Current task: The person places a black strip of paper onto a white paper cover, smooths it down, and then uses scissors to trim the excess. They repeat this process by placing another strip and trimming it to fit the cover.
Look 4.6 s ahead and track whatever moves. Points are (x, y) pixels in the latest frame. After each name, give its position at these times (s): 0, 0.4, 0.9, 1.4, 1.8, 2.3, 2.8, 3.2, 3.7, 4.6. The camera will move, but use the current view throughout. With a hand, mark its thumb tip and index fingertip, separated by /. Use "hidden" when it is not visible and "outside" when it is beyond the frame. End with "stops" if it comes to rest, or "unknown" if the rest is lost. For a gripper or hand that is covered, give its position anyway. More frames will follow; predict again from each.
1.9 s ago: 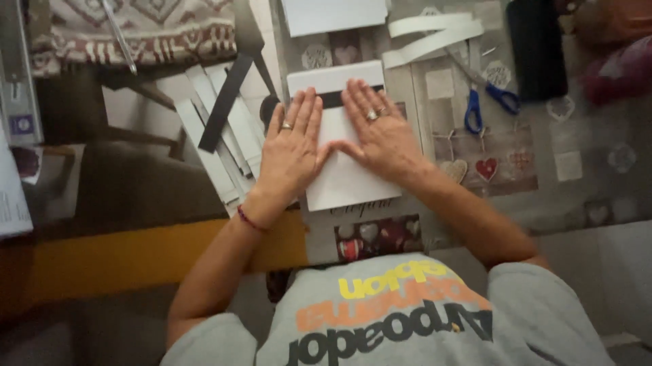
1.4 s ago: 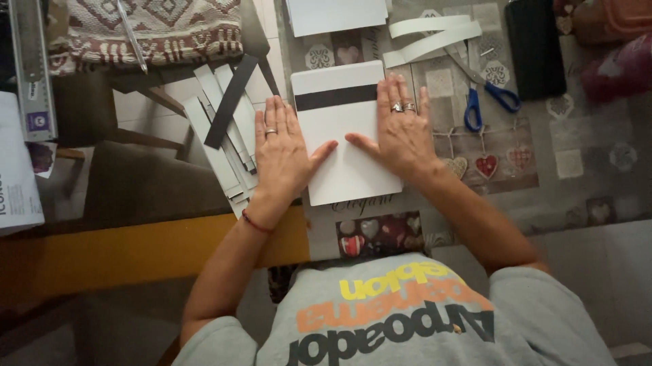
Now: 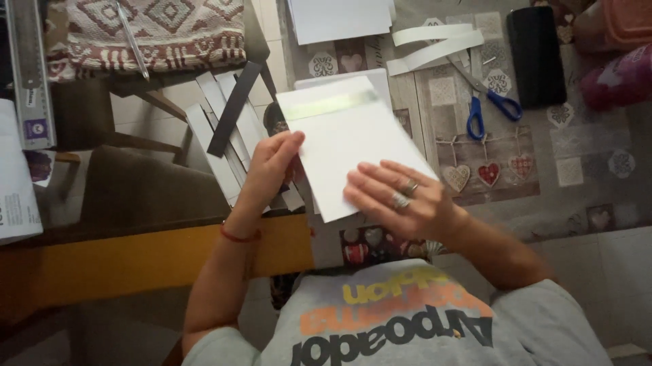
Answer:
black paper strip: (329, 104) (315, 80) outside hidden hidden hidden hidden hidden hidden hidden
white paper cover: (348, 145) (327, 127) (343, 7) outside (339, 11) stops
black paper strip: (233, 109) (233, 109) (233, 109) (233, 109) (230, 102) (283, 101) (346, 100) (344, 102) (350, 93) (347, 102)
white paper strip: hidden hidden hidden hidden hidden hidden hidden hidden (259, 108) (214, 120)
left hand: (297, 135)/(306, 163) (280, 129)/(295, 139) (282, 127)/(305, 123) (227, 110)/(234, 101) (239, 122)/(217, 110) (244, 120)/(250, 114) (302, 103)/(308, 98) (299, 116)/(293, 98) (210, 114)/(215, 100) (339, 205)/(311, 146)
right hand: (359, 207)/(345, 193) (387, 143)/(381, 110) (384, 20)/(382, 11) outside (355, 2)/outside (322, 83)/(319, 24) (392, 93)/(394, 109) (391, 98)/(391, 111) (401, 88)/(399, 106) (394, 93)/(398, 108)

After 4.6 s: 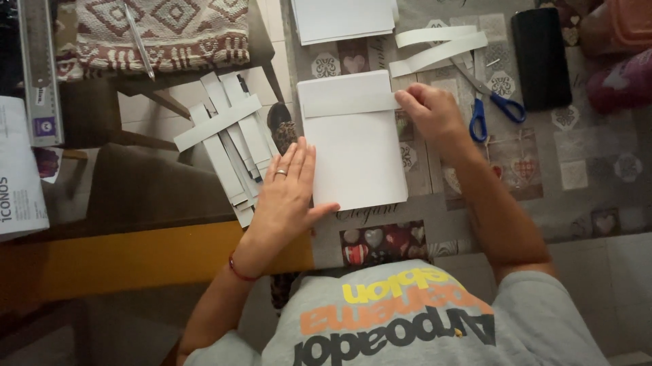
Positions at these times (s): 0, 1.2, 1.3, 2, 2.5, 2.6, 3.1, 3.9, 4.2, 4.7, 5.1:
left hand: (340, 207)/(314, 148) (346, 215)/(318, 153) (347, 215)/(318, 154) (346, 197)/(325, 136) (348, 200)/(330, 128) stops
right hand: (397, 96)/(401, 111) (398, 90)/(396, 100) stops

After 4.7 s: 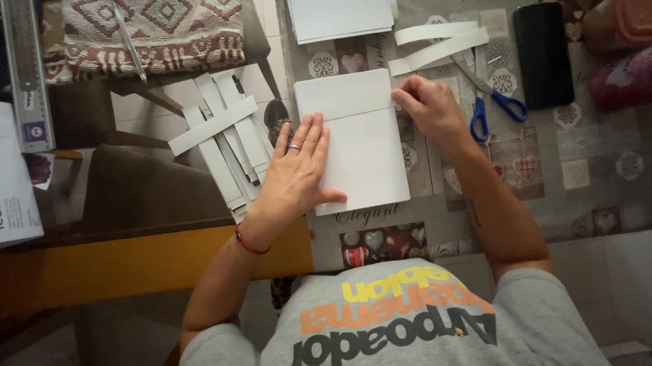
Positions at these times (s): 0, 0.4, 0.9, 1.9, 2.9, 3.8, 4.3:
black paper strip: (346, 105) (347, 105) (348, 104) (347, 103) (388, 85) (429, 72) (443, 72)
blue-handled scissors: (484, 89) (484, 89) (484, 89) (484, 89) (490, 93) (516, 105) (488, 117)
left hand: (349, 204)/(326, 130) (349, 204)/(326, 131) (350, 203)/(327, 131) (350, 187)/(328, 130) (406, 80)/(401, 87) (448, 67)/(447, 72) (474, 64)/(472, 70)
right hand: (396, 90)/(398, 99) (395, 91)/(395, 99) (396, 91)/(397, 101) (397, 94)/(396, 98) (471, 112)/(503, 79) (495, 126)/(505, 114) (476, 149)/(463, 134)

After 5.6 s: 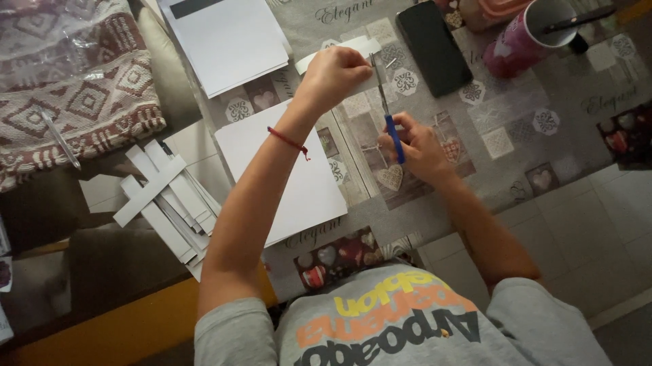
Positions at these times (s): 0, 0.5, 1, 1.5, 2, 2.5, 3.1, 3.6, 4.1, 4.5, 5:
black paper strip: (344, 86) (342, 87) (230, 122) (214, 186) (221, 180) (271, 147) (280, 132) (286, 128) (303, 137) stops
blue-handled scissors: (387, 113) (392, 111) (387, 110) (362, 118) stops
left hand: (368, 70)/(372, 76) (366, 71)/(370, 76) (230, 117)/(241, 122) (215, 175)/(224, 178) (220, 170)/(226, 169) (263, 154)/(261, 148) (253, 151)/(258, 137) (280, 148)/(290, 112) (293, 157)/(300, 113) stops
right hand: (381, 140)/(383, 134) (383, 135)/(389, 127) (407, 134)/(423, 108) (315, 159)/(317, 111) (301, 153)/(306, 103) (295, 131)/(297, 136) (300, 121)/(310, 97) (290, 130)/(289, 121) (297, 129)/(300, 119) (297, 127)/(300, 117) (299, 124)/(301, 117)

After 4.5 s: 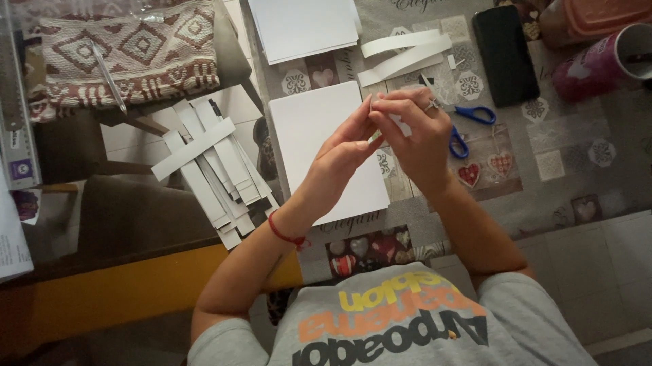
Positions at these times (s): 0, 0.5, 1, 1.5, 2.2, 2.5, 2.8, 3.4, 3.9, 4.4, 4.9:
left hand: (364, 143)/(374, 95) (362, 144)/(372, 97) (366, 145)/(373, 97) (366, 147)/(372, 98) (370, 146)/(373, 95) (371, 149)/(375, 95) (371, 150)/(374, 96) (370, 149)/(374, 92) (371, 151)/(369, 92) (382, 159)/(372, 93) (370, 134)/(367, 107)
right hand: (370, 110)/(375, 101) (372, 108)/(374, 102) (370, 110)/(374, 103) (375, 108)/(378, 102) (370, 111)/(374, 102) (374, 109)/(377, 101) (377, 109)/(377, 102) (377, 109)/(378, 100) (376, 109)/(376, 101) (375, 112)/(377, 109) (374, 119)/(374, 122)

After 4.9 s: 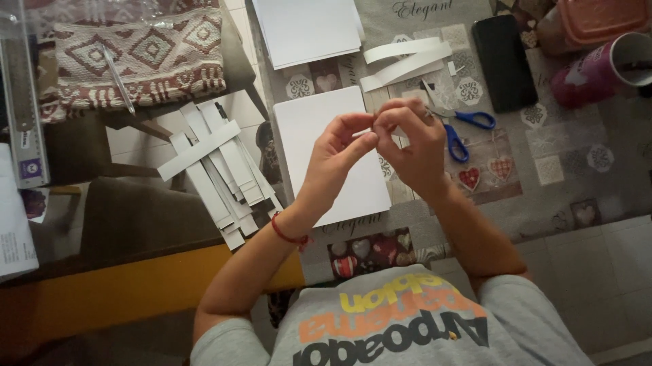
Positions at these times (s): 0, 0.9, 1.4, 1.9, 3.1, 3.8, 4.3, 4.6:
black paper strip: (370, 128) (363, 120) (341, 84) (298, 100) (320, 105) (327, 112) (325, 117) (328, 110)
white backing paper strip: hidden hidden (419, 57) (422, 27) (422, 27) (422, 27) (422, 27) hidden
left hand: (373, 136)/(370, 111) (360, 126)/(360, 124) (302, 109)/(304, 111) (256, 117)/(263, 116) (269, 123)/(272, 117) (270, 123)/(285, 113) (282, 122)/(285, 122) (286, 113)/(283, 115)
right hand: (377, 122)/(377, 125) (366, 127)/(367, 120) (466, 45)/(464, 46) (475, 33)/(484, 21) (371, 99)/(374, 96) (380, 103)/(376, 104) (368, 102)/(366, 98) (371, 94)/(372, 94)

